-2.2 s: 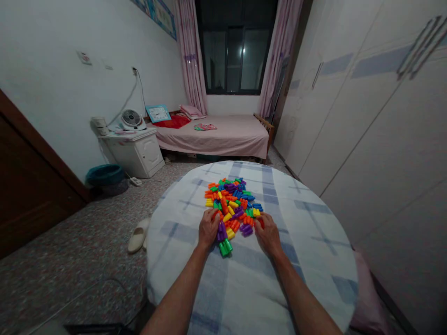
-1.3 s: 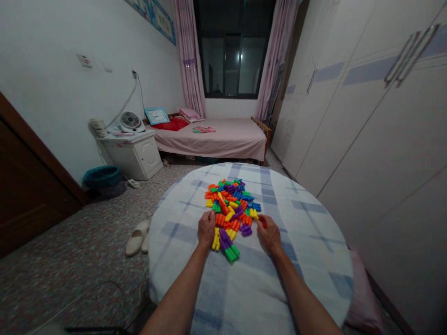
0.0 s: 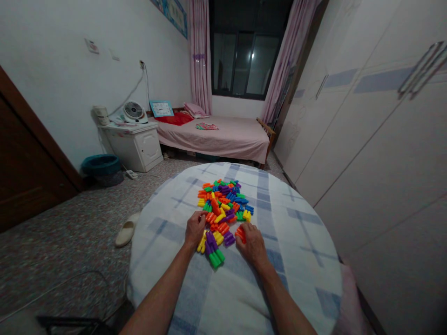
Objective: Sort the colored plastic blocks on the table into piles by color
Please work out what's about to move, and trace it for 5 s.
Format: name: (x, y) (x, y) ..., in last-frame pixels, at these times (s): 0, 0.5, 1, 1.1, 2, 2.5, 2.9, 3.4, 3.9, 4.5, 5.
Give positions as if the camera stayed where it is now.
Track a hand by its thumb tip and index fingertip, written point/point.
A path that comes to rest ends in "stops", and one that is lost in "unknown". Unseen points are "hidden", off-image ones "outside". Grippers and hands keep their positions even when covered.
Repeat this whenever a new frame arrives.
orange block bunch: (240, 234) (281, 238) (283, 235) (283, 235) (268, 208) (259, 191) stops
left hand: (204, 216)/(208, 214) (204, 216)/(208, 214) (205, 218)/(210, 216) (205, 217)/(210, 216) (207, 217)/(212, 215) (207, 217)/(211, 215) (207, 218)/(211, 216) (207, 219)/(210, 216) (206, 199)/(205, 196) (205, 195)/(207, 195) (206, 195)/(207, 195)
right hand: (238, 235)/(238, 230) (280, 234)/(281, 231) (286, 234)/(288, 231) (285, 234)/(288, 231) (271, 231)/(275, 223) (224, 227)/(232, 211) (227, 226)/(232, 217) (229, 225)/(232, 218) (272, 234)/(278, 225) (257, 216)/(257, 208) (242, 225)/(240, 220)

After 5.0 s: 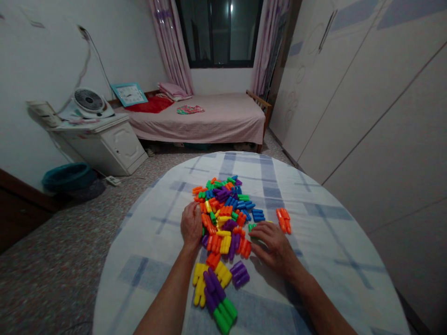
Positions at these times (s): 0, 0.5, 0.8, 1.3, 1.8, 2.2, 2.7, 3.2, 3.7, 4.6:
orange block: (244, 248) (265, 222) (282, 222) (308, 222) stops
orange block: hidden hidden hidden (240, 219) (240, 221) (263, 203) (270, 201) (276, 193) stops
orange block: hidden hidden (240, 229) (240, 229) (239, 229) (261, 211) (278, 213) (282, 208) (285, 209) (290, 210)
right hand: (252, 244)/(248, 236) (265, 230)/(264, 217) (283, 220)/(287, 210) (241, 233)/(241, 213) (242, 230)/(241, 222) (266, 211)/(266, 202) (277, 211)/(277, 200) (283, 211)/(280, 205) (267, 212)/(261, 205) (254, 220)/(251, 209)

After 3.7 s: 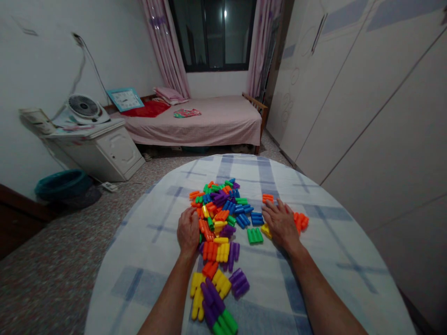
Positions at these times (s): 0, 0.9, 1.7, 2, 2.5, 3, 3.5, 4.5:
blue block: (257, 219) (253, 221) (261, 217) (262, 217) (263, 216) (256, 218) (264, 213) (259, 206)
blue block: hidden hidden hidden hidden (253, 231) (253, 225) (256, 220) (252, 211)
right hand: (266, 215)/(260, 208) (253, 224)/(250, 212) (260, 218)/(258, 210) (247, 226)/(244, 209) (262, 219)/(258, 207) (250, 226)/(251, 209) (261, 226)/(269, 212) (254, 214)/(256, 202)

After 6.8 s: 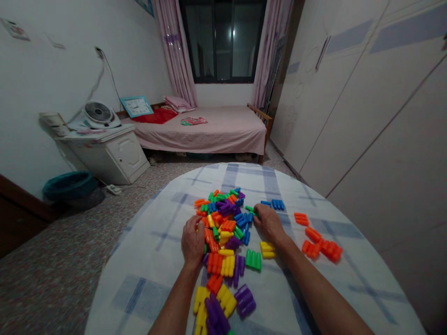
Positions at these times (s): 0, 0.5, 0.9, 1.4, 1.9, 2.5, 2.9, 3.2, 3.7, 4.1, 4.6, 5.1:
green block: (254, 260) (254, 260) (254, 260) (254, 260) (254, 260) (254, 260) (254, 260) (254, 260) (256, 245) (255, 249) (261, 247) (243, 238)
green block: (250, 209) (255, 223) (255, 223) (259, 222) (263, 222) (267, 222) (266, 247) (260, 241) (251, 232) (258, 233) (253, 233) (246, 232)
left hand: (200, 222)/(203, 217) (195, 222)/(199, 217) (234, 217)/(239, 210) (259, 229)/(261, 228) (257, 224)/(259, 223) (261, 222)/(262, 222) (260, 250)/(259, 248) (264, 268)/(261, 255) (250, 235)/(252, 238) (255, 236)/(258, 230) (258, 252)/(260, 244) (242, 237)/(246, 230)
right hand: (256, 216)/(254, 214) (276, 224)/(271, 222) stops

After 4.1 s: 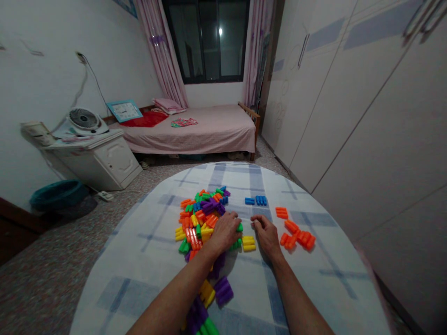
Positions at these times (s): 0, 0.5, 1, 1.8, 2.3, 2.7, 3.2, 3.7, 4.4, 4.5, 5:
green block: (237, 243) (241, 241) (222, 233) (168, 232) stops
green block: (240, 228) (233, 228) (224, 228) hidden hidden hidden hidden hidden hidden hidden hidden
long blue block: (233, 229) (233, 229) (233, 229) (233, 229) (228, 231) (236, 221) (244, 210) (249, 211) stops
blue block: hidden (228, 216) (228, 216) (228, 216) (228, 216) (228, 216) (228, 216) (228, 219) (251, 208) stops
left hand: (238, 231)/(241, 226) (238, 245)/(241, 238) (222, 233)/(226, 226) (173, 227)/(172, 223) stops
right hand: (255, 220)/(251, 220) (255, 221)/(251, 220) (255, 220)/(251, 220) (254, 221)/(251, 220) (232, 236)/(231, 224) unknown

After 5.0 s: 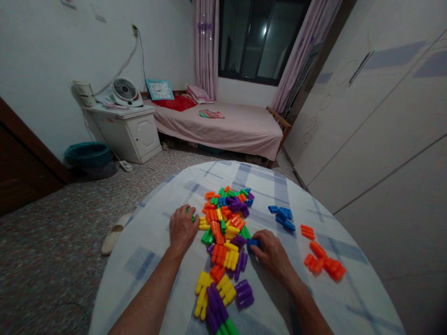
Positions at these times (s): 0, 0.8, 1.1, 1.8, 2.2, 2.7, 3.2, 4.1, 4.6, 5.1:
yellow block: (271, 251) (271, 251) (271, 251) (266, 250) (265, 249) (274, 253) (276, 266) (237, 258) (241, 254) (208, 243)
green block: (193, 218) (194, 219) (194, 218) hidden hidden hidden (187, 232) stops
long blue block: (288, 225) (288, 225) (284, 220) (278, 212) stops
blue block: (252, 245) (286, 228) (282, 227) (273, 226) stops
left hand: (196, 215)/(196, 211) (196, 215)/(196, 210) (196, 215)/(196, 210) (194, 212)/(195, 210) (194, 213)/(193, 213) (197, 212)/(196, 211) (271, 263)/(271, 253) (236, 268)/(240, 247) (241, 260)/(242, 248) (212, 244)/(213, 231)
right hand: (253, 246)/(252, 242) (283, 228)/(289, 222) unknown

